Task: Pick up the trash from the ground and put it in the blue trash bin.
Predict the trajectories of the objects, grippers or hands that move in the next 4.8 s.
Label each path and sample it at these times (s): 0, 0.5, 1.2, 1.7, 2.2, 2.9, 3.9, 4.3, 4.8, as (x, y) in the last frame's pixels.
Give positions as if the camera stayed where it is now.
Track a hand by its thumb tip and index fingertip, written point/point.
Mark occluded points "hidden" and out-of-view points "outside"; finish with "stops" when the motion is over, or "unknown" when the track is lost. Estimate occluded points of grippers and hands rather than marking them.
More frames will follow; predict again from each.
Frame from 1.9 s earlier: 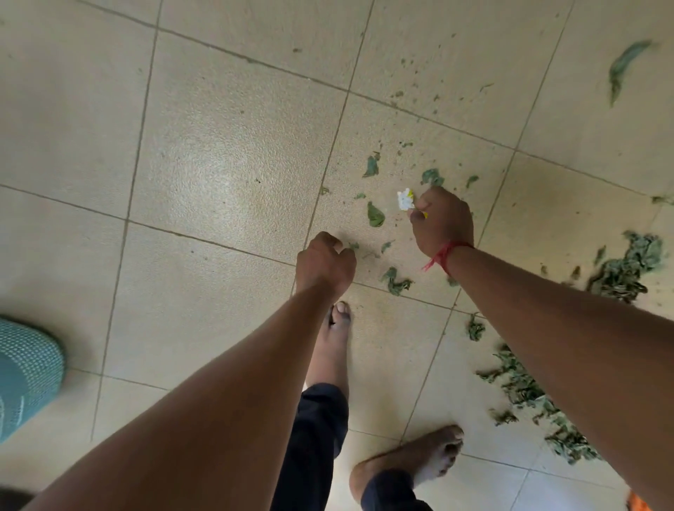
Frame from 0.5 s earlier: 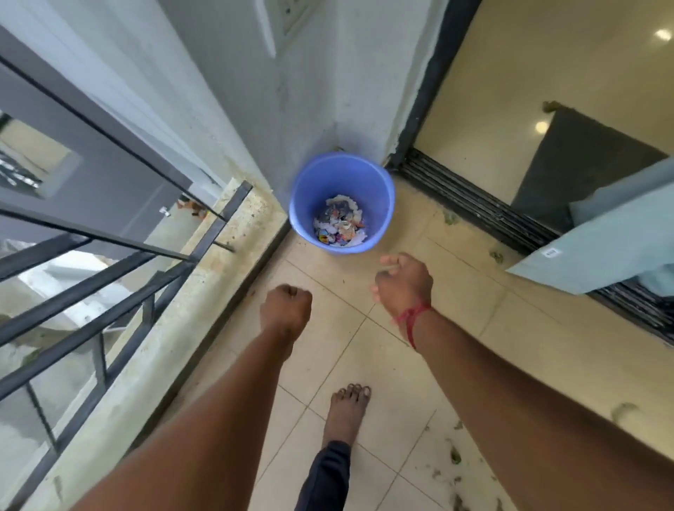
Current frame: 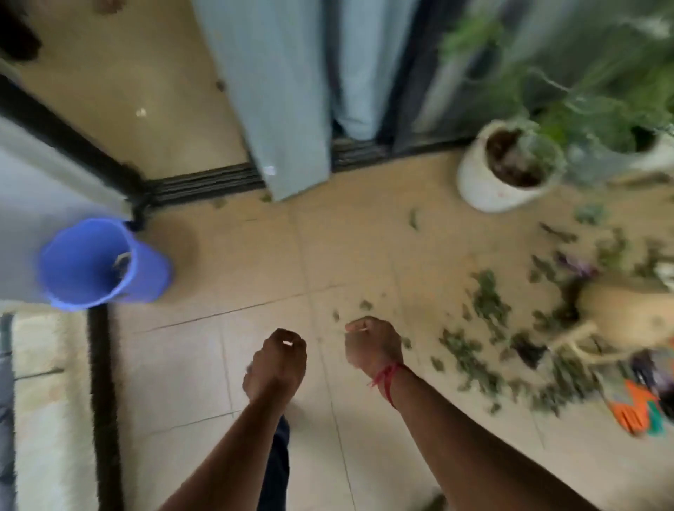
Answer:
pink snack wrapper: hidden (660, 377) (660, 377) (660, 377) (660, 377) (660, 377) (660, 377) (655, 368) outside
orange and grey gardening glove: hidden outside outside outside outside (671, 354) outside stops
left hand: (298, 336)/(303, 337) outside outside outside outside (650, 358)/(641, 348) (654, 337)/(651, 338) (650, 332)/(643, 323) outside
right hand: (350, 340)/(344, 333) outside outside outside outside (662, 378)/(664, 376) outside/(672, 355) outside/(666, 357) outside

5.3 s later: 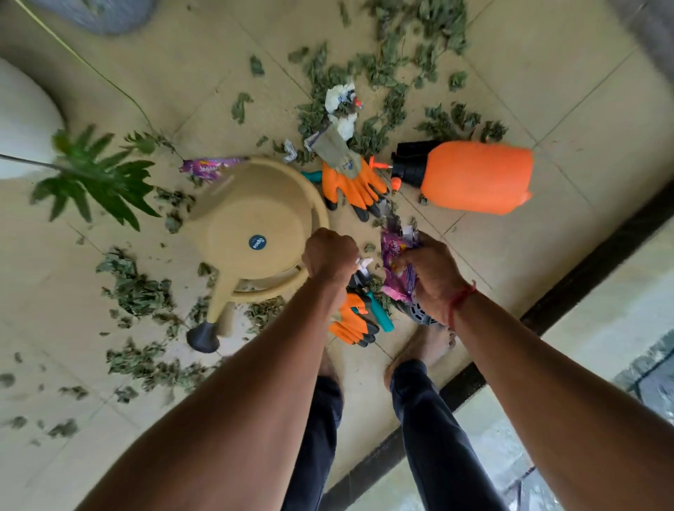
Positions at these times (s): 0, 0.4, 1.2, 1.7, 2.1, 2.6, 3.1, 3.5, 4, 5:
pink snack wrapper: (397, 263) (358, 345) hidden hidden hidden outside outside outside outside hidden
left hand: (343, 246)/(349, 247) (329, 289)/(337, 295) unknown
right hand: (394, 274)/(386, 251) (355, 346)/(342, 319) unknown

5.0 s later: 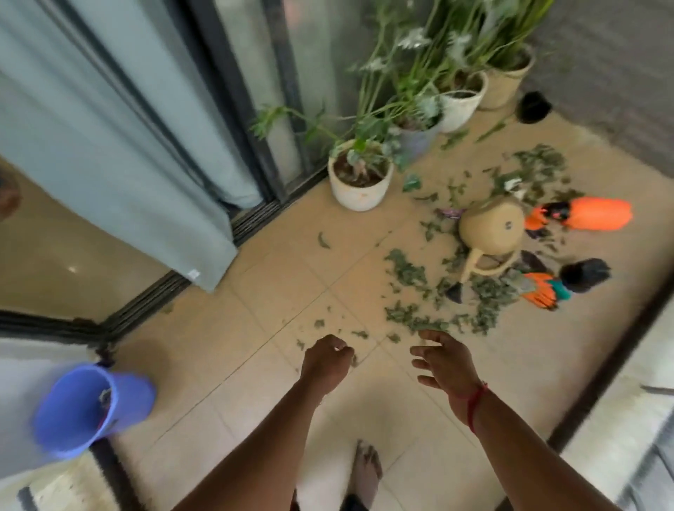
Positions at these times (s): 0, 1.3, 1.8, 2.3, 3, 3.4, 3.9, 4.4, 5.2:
small twisted white paper scrap: hidden hidden hidden (497, 189) (497, 189) (499, 189) (500, 189) (502, 188) (482, 190)
left hand: (350, 350)/(348, 350) (575, 147)/(573, 148) (531, 157)/(526, 162) (488, 185)/(487, 191) (497, 194)/(494, 202) unknown
right hand: (422, 353)/(416, 336) (626, 146)/(618, 142) (550, 165)/(545, 164) (526, 189)/(521, 190) (527, 194)/(521, 196) unknown

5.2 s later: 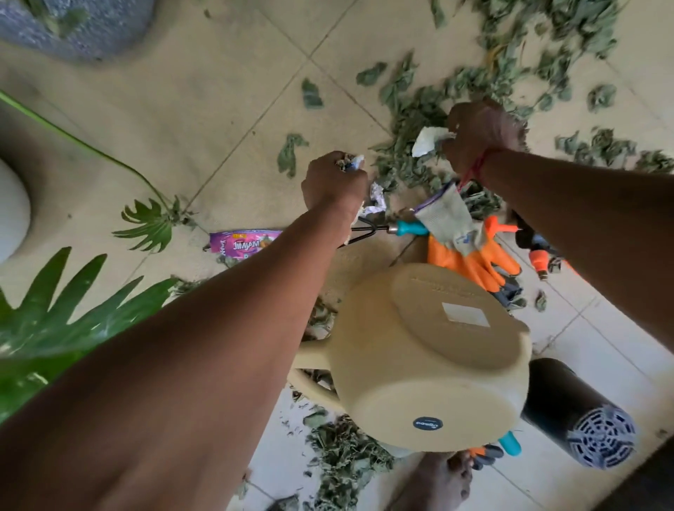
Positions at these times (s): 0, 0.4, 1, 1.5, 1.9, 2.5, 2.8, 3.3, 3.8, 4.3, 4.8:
purple-pink snack wrapper: (244, 243) (244, 243) (244, 243) (244, 243) (244, 243) (244, 243) (244, 243) (253, 250) (239, 447) outside hidden
crumpled white paper: (452, 162) (448, 158) (431, 226) (350, 236) (281, 333) (214, 406) (181, 442) (201, 407) outside outside hidden
small crumpled white paper ball: (374, 199) (382, 193) (346, 178) (325, 230) hidden hidden hidden hidden hidden hidden hidden
small twisted white paper scrap: (352, 162) (342, 170) (326, 184) (306, 304) hidden hidden hidden hidden hidden hidden hidden
left hand: (359, 176)/(355, 162) (387, 195)/(358, 177) (358, 183)/(349, 204) (338, 259)/(340, 257) (256, 288)/(286, 298) outside (135, 420)/(158, 424) (171, 387)/(184, 392) (202, 458)/(239, 457) outside unknown

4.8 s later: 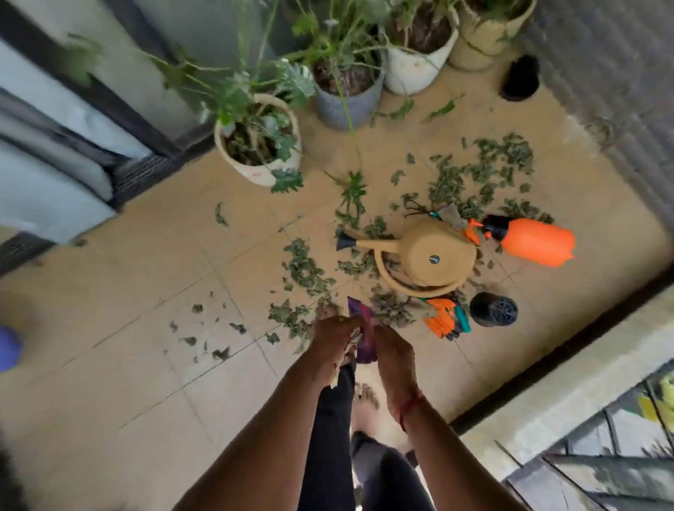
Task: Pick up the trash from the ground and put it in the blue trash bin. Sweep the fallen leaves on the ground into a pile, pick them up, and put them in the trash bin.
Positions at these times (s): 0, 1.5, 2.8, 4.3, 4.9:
purple-pink snack wrapper: (362, 330) outside outside hidden hidden
crumpled white paper: (349, 348) outside outside hidden hidden
left hand: (367, 326)/(364, 330) outside outside (117, 466)/(128, 456) (228, 401)/(232, 399)
right hand: (370, 329)/(362, 338) outside outside (144, 482)/(145, 463) (267, 437)/(259, 422)

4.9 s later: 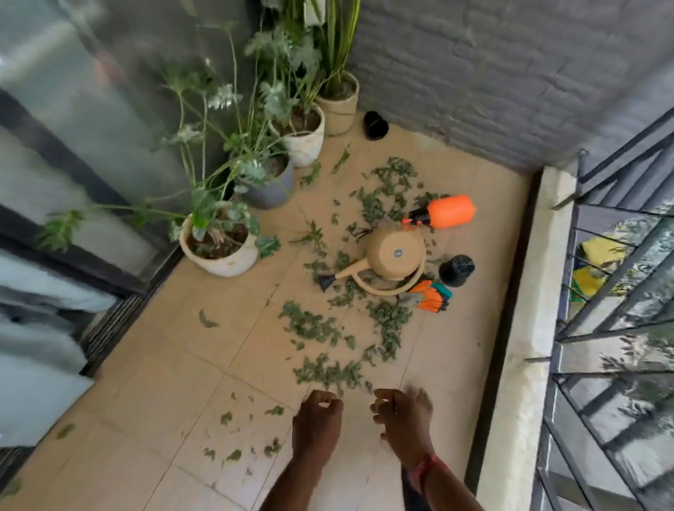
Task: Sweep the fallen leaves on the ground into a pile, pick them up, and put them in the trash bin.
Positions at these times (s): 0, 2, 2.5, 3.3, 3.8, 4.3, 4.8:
beige watering can: (395, 253) (363, 263) (347, 268) (321, 277) stops
pile of fallen green leaves: (348, 342) (348, 342) (348, 342) (370, 351) (354, 343) (331, 347) (330, 353)
left hand: (339, 400)/(339, 403) (347, 284)/(335, 276) unknown
right hand: (384, 406)/(372, 398) (393, 271)/(392, 264) unknown

